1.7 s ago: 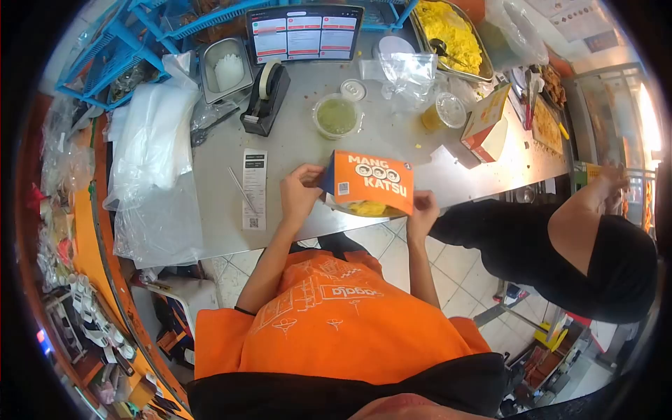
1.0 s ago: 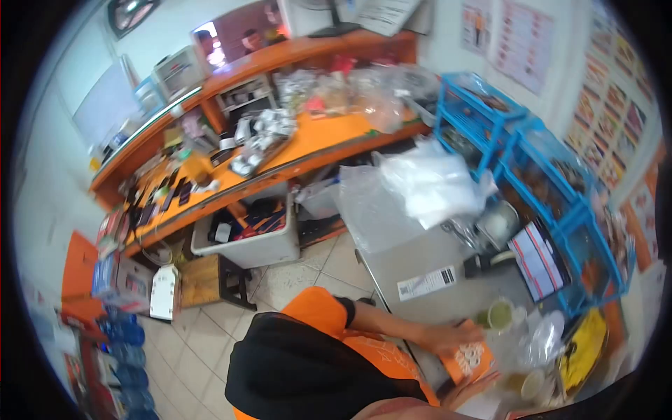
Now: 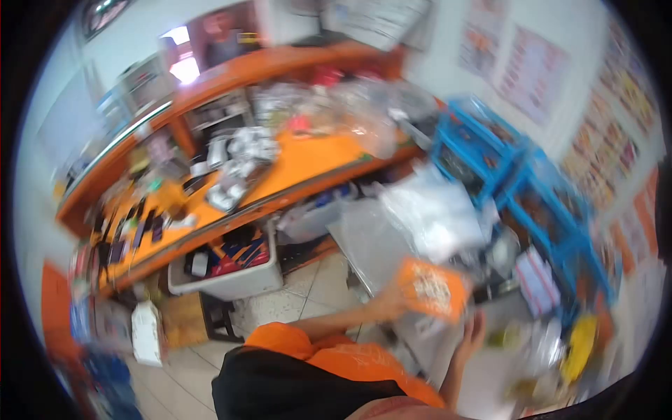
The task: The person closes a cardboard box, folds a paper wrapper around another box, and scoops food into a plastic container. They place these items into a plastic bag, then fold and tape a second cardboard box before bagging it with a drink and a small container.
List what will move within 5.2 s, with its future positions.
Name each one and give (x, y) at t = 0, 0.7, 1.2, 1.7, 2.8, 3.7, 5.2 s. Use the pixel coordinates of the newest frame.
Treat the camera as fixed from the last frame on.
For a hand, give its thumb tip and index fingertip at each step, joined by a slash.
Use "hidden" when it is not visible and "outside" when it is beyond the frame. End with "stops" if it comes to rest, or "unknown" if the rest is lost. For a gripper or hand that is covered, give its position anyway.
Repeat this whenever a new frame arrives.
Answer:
orange Mang Katsu food box: (433, 290) (410, 263) (409, 264) (413, 263) (406, 264) (420, 280) (439, 294)
white printed receipt: (430, 324) (430, 324) (430, 324) (430, 324) (401, 269) (418, 287) (436, 297)
left hand: (412, 307)/(430, 297) (397, 281)/(413, 270) (395, 281)/(413, 269) (406, 284)/(413, 261) (395, 262)/(390, 257) (399, 295)/(394, 277) (420, 303)/(425, 283)
right hand: (471, 319)/(480, 310) (479, 295)/(480, 298) (412, 280)/(423, 274) (498, 287)/(496, 290) (442, 270)/(448, 271) (478, 297)/(480, 303) (531, 392)/(557, 373)

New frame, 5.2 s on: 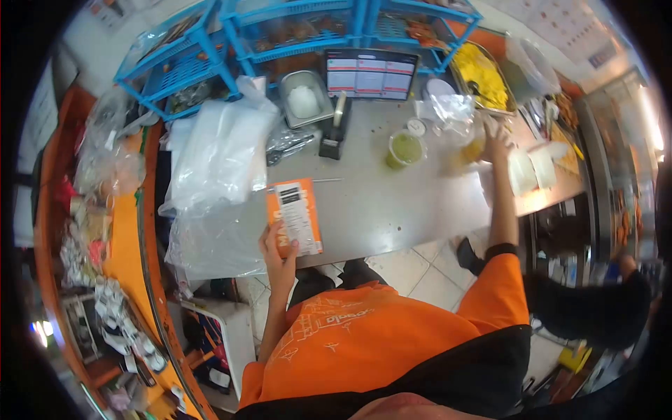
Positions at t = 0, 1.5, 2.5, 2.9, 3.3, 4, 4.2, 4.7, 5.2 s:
orange Mang Katsu food box: (294, 217) hidden (311, 215) stops
white printed receipt: (297, 217) hidden (317, 220) stops
lidded cup of yellow drink: (476, 150) (386, 194) stops
small clear plastic bag: hidden (163, 142) (185, 196) (272, 216) (297, 201) (306, 169) (311, 183) (319, 205) (319, 207)
left hand: (294, 239)/(276, 221) (173, 140)/(164, 132) (185, 177)/(189, 184) (281, 181)/(288, 192) (304, 197)/(303, 159) (302, 190)/(296, 171) (305, 193)/(303, 180) (308, 211)/(304, 201) (302, 207)/(304, 189)
right hand: (484, 154)/(488, 121) (171, 131)/(172, 131) (189, 196)/(202, 186) (278, 211)/(280, 206) (313, 220)/(310, 173) (345, 173)/(350, 176) (327, 180)/(335, 165) (345, 207)/(345, 184) (342, 193)/(347, 181)

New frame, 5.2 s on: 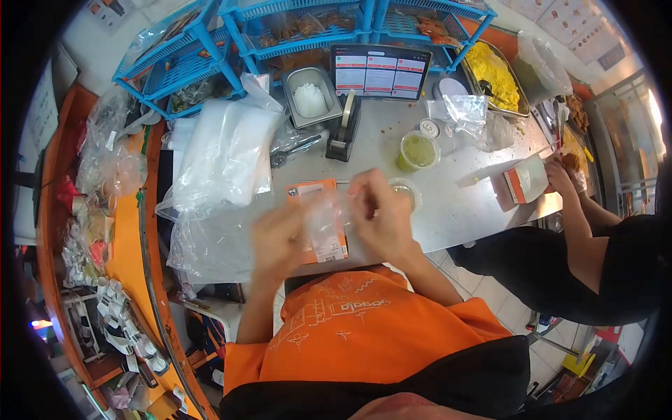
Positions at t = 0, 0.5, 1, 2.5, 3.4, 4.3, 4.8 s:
small clear plastic bag: (326, 215) (312, 191) (266, 228) (232, 254) (257, 246) (231, 207) (238, 217)
left hand: (307, 214)/(310, 195) (268, 195)/(265, 171) (256, 224)/(244, 221) (231, 241)/(228, 223) (261, 229)/(250, 229) (244, 190)/(241, 204) (246, 203)/(248, 198)
right hand: (351, 200)/(356, 187) (348, 181)/(349, 150) (395, 212)/(395, 172) (236, 257)/(216, 243) (311, 92)/(314, 89) (245, 226)/(251, 230) (254, 207)/(260, 210)

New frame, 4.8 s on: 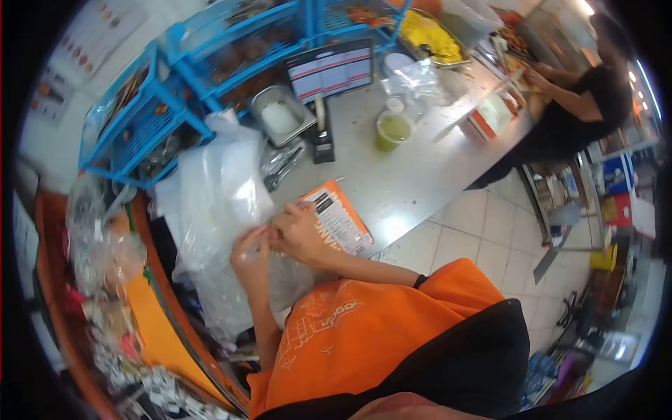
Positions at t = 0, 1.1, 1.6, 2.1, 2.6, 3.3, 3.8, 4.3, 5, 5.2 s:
lidded cup of yellow drink: hidden (281, 234) (281, 238) (281, 242) (284, 241) (281, 241) (280, 237) (286, 235) (375, 180) (376, 180)
small clear plastic bag: (262, 249) (267, 236) (267, 243) (267, 245) (273, 247) (273, 244) (270, 241) (273, 235) (375, 175) (377, 177)
large clear plastic carrier bag: hidden hidden hidden hidden hidden (206, 203) (206, 203) (206, 203) (212, 202) (201, 219)
left hand: (265, 233)/(264, 228) (253, 229)/(246, 222) (256, 231)/(241, 221) (254, 229)/(233, 217) (261, 236)/(243, 213) (266, 242)/(266, 229) (267, 241)/(260, 237) (271, 243)/(265, 227) (177, 192)/(177, 188) (148, 200)/(161, 200)
right hand: (272, 234)/(281, 234) (280, 248)/(270, 251) (268, 239)/(265, 233) (263, 232)/(258, 210) (265, 229)/(264, 223) (280, 232)/(268, 219) (278, 239)/(267, 230) (284, 254)/(275, 243) (368, 188)/(385, 153) (309, 229)/(329, 151)

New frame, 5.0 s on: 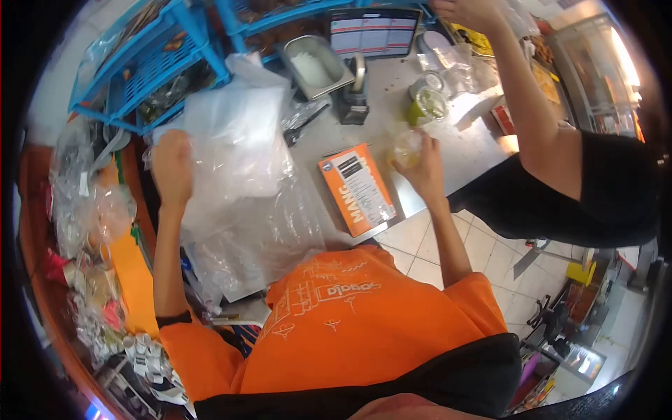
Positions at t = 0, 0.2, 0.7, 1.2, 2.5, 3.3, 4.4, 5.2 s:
orange Mang Katsu food box: (357, 190) (357, 190) (357, 190) (357, 190) (295, 201) (336, 213) (320, 210) (313, 216)
white printed receipt: (363, 191) (363, 191) hidden hidden (317, 210) (340, 211) (320, 208) (314, 218)
large clear plastic carrier bag: (231, 152) (237, 172) (353, 178) (295, 179) (241, 255) (335, 233) (333, 216) (181, 248)
left hand: (186, 137)/(186, 133) (160, 142)/(177, 144) (294, 194)/(344, 170) (315, 184)/(300, 182) (261, 217)/(253, 201) (293, 267)/(170, 260) (315, 276)/(198, 323) (101, 242)/(97, 230)
right hand: (399, 159)/(422, 128) (356, 196)/(403, 116) (354, 128)/(361, 114) (326, 182)/(331, 165) (316, 266)/(331, 167) (425, 205)/(425, 195) (412, 180)/(402, 148) (252, 63)/(254, 63)

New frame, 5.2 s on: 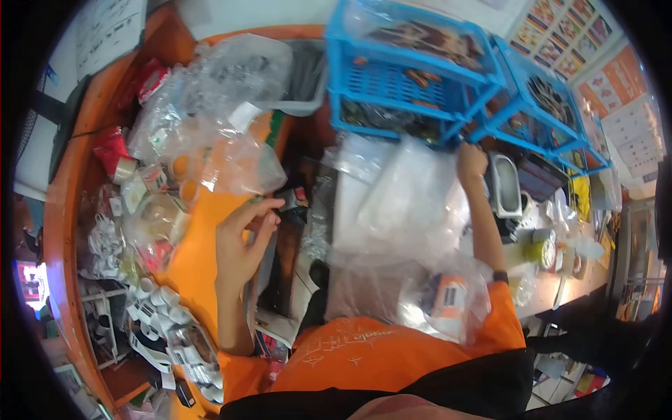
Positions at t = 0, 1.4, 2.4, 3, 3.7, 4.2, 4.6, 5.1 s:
orange Mang Katsu food box: (449, 304) (449, 304) (449, 304) (449, 304) (464, 299) (472, 307) (468, 300) (465, 304)
white printed receipt: (450, 307) (450, 307) (450, 307) (459, 302) (469, 297) hidden hidden hidden
large clear plastic carrier bag: (441, 299) (443, 313) (463, 289) (487, 295) (470, 286) (472, 299) (467, 296) (465, 299)
wrapped black straw and cutlery: hidden (544, 282) (443, 261) hidden hidden hidden hidden hidden
left hand: (274, 212)/(279, 197) (431, 285)/(449, 249) (439, 323)/(451, 261) (465, 309)/(474, 281) (456, 305)/(465, 270) (484, 306)/(491, 280) (483, 303)/(487, 281) (479, 302)/(482, 286)
right hand: (462, 149)/(462, 149) (486, 314)/(495, 296) (448, 269)/(454, 263) (519, 288)/(516, 272) (539, 329)/(558, 276) (520, 222)/(515, 218) (505, 184)/(506, 178) (531, 187)/(524, 187)

